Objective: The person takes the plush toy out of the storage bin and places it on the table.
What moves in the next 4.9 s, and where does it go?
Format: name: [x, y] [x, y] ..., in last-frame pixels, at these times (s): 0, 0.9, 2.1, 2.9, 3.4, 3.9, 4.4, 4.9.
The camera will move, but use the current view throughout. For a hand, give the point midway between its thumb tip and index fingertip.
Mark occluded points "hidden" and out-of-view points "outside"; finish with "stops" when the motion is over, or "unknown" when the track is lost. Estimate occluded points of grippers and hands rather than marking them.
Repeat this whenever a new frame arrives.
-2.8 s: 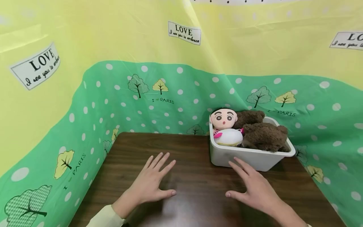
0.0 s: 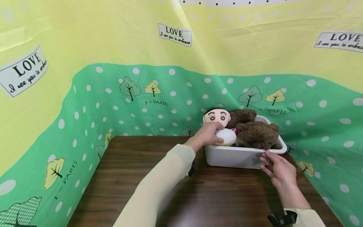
white and pink panda plush with glasses: [226, 138] [225, 138] [222, 122] [165, 110] [140, 122] [138, 128] stops
left hand: [230, 135] [231, 129] [225, 104] [167, 95] [142, 110] [138, 117] stops

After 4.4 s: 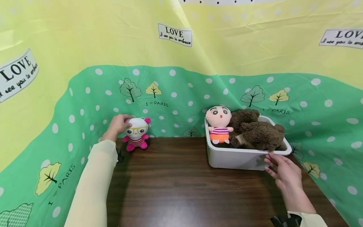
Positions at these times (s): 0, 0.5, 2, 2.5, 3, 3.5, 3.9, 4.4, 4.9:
Shin-chan boy plush in striped shirt: [219, 125] [219, 125] [219, 125] [221, 125] [222, 126] [223, 127] [216, 113] [192, 109] [176, 123]
left hand: [136, 121] [134, 120] [211, 108] [219, 109] [221, 113] [222, 111] [212, 99] [188, 94] [174, 111]

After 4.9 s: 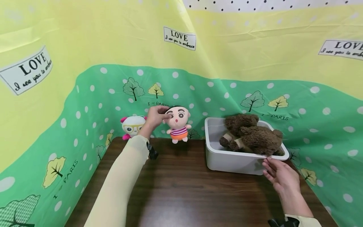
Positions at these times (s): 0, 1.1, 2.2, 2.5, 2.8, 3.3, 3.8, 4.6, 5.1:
Shin-chan boy plush in striped shirt: [178, 124] [172, 133] [175, 135] stops
left hand: [176, 112] [172, 123] [191, 113] [217, 123] [237, 126] [253, 135] [262, 136] [263, 137] [265, 134]

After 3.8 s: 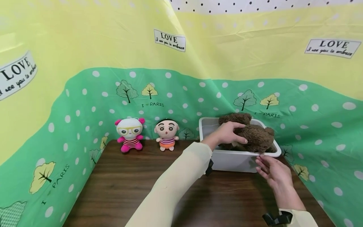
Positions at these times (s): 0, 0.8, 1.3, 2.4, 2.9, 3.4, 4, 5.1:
brown teddy bear in beige shirt: [250, 139] [251, 139] [254, 138] [253, 126] [251, 118] [242, 119] [192, 130] [125, 153]
left hand: [253, 134] [255, 135] [257, 132] [256, 104] [254, 92] [237, 87] [186, 103] [115, 133]

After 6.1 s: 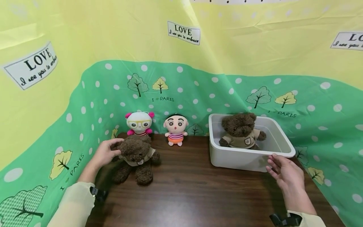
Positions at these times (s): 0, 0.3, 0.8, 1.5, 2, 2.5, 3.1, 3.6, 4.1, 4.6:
left hand: [127, 146] [126, 148] [124, 144] [131, 135] [134, 130] [141, 128] [175, 118] [220, 115] [240, 119] [247, 124]

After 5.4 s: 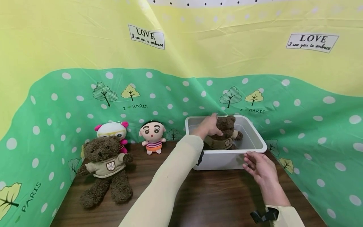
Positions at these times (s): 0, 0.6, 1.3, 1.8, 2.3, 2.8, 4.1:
brown teddy bear in beige shirt: [222, 136] [227, 136] [225, 135] [222, 131] [222, 128] [214, 121] [171, 124]
left hand: [226, 123] [230, 127] [231, 122] [227, 119] [225, 112] [216, 101] [163, 101]

